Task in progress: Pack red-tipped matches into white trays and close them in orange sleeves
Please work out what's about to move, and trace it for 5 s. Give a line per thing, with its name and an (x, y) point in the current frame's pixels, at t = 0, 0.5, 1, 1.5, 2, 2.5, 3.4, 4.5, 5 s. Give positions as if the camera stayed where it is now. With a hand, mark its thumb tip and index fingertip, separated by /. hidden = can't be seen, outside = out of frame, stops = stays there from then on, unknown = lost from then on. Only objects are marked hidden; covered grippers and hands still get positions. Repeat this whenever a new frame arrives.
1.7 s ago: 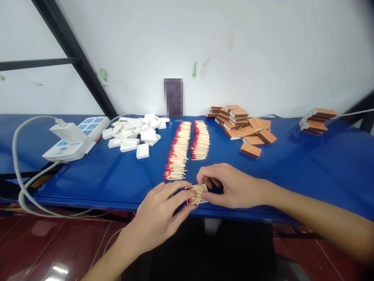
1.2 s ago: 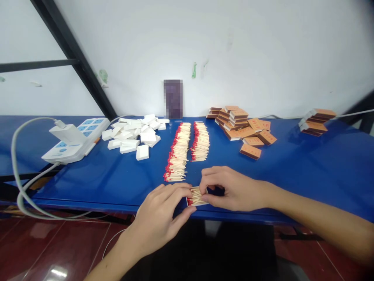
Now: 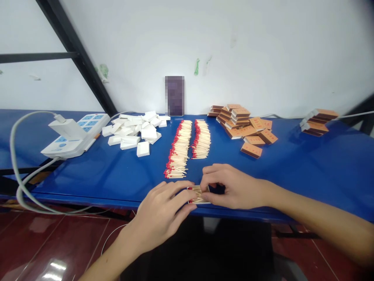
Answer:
white tray with matches: (199, 195) (199, 195) (199, 195) (199, 195) (199, 195) (200, 195) (199, 194) (190, 192) (190, 192)
left hand: (191, 204)/(197, 198) (191, 203)/(199, 198) (190, 204)/(201, 197) (187, 204)/(201, 201) (191, 204)/(195, 199) (193, 205)/(197, 190) (192, 204)/(196, 190) (163, 183)/(168, 178) (168, 186)/(175, 179)
right hand: (203, 198)/(205, 199) (203, 197)/(202, 197) (202, 196)/(203, 195) (202, 195)/(203, 195) (202, 194)/(206, 193) (205, 187)/(204, 190) (208, 190)/(209, 195) (198, 176)/(196, 180) (198, 202)/(191, 182)

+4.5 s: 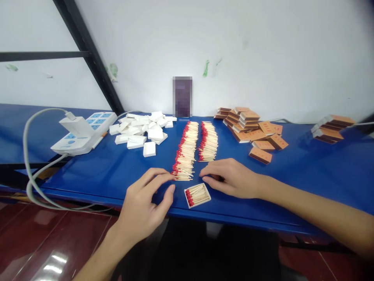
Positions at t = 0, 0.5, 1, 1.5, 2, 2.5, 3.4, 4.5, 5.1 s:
white tray with matches: (198, 195) (198, 195) (198, 196) (198, 192) (199, 189) (208, 192) stops
left hand: (170, 185)/(176, 180) (175, 188)/(182, 181) stops
right hand: (206, 179)/(204, 183) (205, 206)/(199, 185) (205, 203)/(201, 192) (204, 199)/(199, 194) (205, 196)/(201, 192) (212, 198)/(191, 185) (212, 199)/(192, 189) (211, 203)/(191, 191) (211, 202)/(191, 186)

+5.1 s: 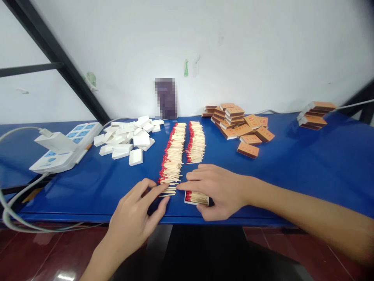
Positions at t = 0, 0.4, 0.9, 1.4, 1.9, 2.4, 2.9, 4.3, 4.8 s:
small bunch of red-tipped matches: (168, 191) (168, 192) (168, 193) (168, 195) (167, 197) (166, 197) (166, 197) (167, 199) (166, 200)
left hand: (165, 198)/(169, 186) (165, 198)/(168, 187) (166, 199)/(170, 190) (165, 198)/(170, 192) (165, 200)/(170, 194) (165, 199)/(166, 196) (166, 199)/(165, 199) stops

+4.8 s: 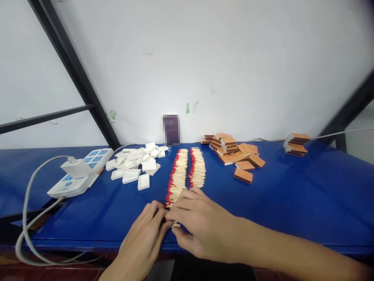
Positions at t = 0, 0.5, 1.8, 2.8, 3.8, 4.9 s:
small bunch of red-tipped matches: (174, 224) hidden (170, 227) (172, 223) (196, 221) (194, 219)
left hand: (169, 221)/(171, 226) (168, 220)/(170, 226) (168, 224)/(169, 229) (168, 220)/(169, 227) (193, 225)/(196, 230) (182, 229)/(180, 220)
right hand: (173, 226)/(170, 226) (175, 224)/(174, 230) (206, 218)/(201, 226) (204, 223)/(203, 231) (207, 214)/(204, 220) (203, 220)/(205, 225)

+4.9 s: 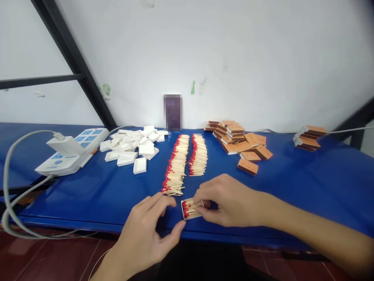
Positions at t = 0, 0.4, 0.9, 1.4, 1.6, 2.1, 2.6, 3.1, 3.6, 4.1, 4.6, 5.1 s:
left hand: (178, 217)/(176, 208) (183, 221)/(189, 202) (180, 215)/(189, 202) (180, 215)/(189, 201) (177, 216)/(188, 208) (176, 219)/(192, 214) (179, 219)/(191, 211) (173, 210)/(183, 205) (174, 209)/(178, 212) (174, 208)/(177, 208) (173, 206)/(176, 206) (177, 212)/(181, 215)
right hand: (201, 209)/(202, 214) (199, 201)/(200, 194) (198, 196)/(206, 201) (195, 205)/(206, 204) (198, 209)/(202, 202) (199, 202)/(201, 202) (199, 203)/(198, 201) (197, 216)/(196, 201) (196, 223)/(187, 191) (192, 220)/(186, 184) (193, 223)/(183, 193) (192, 218)/(182, 187)

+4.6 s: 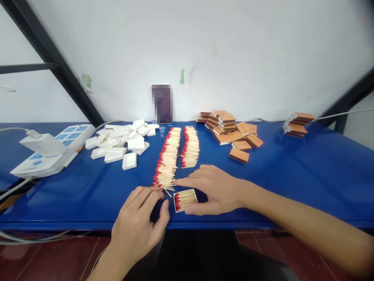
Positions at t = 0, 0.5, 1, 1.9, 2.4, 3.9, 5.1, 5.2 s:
left hand: (164, 199)/(167, 199) (168, 205)/(172, 208) (168, 205)/(172, 204) (165, 204)/(168, 207) (161, 203)/(167, 199) (161, 198)/(165, 191) (169, 209)/(177, 200) (170, 209)/(179, 199)
right hand: (184, 214)/(175, 186) (183, 209)/(173, 180) (185, 211)/(173, 186) (183, 209)/(173, 184) (183, 214)/(172, 190) (189, 219)/(181, 190) (215, 156)/(216, 152) (234, 155)/(235, 149)

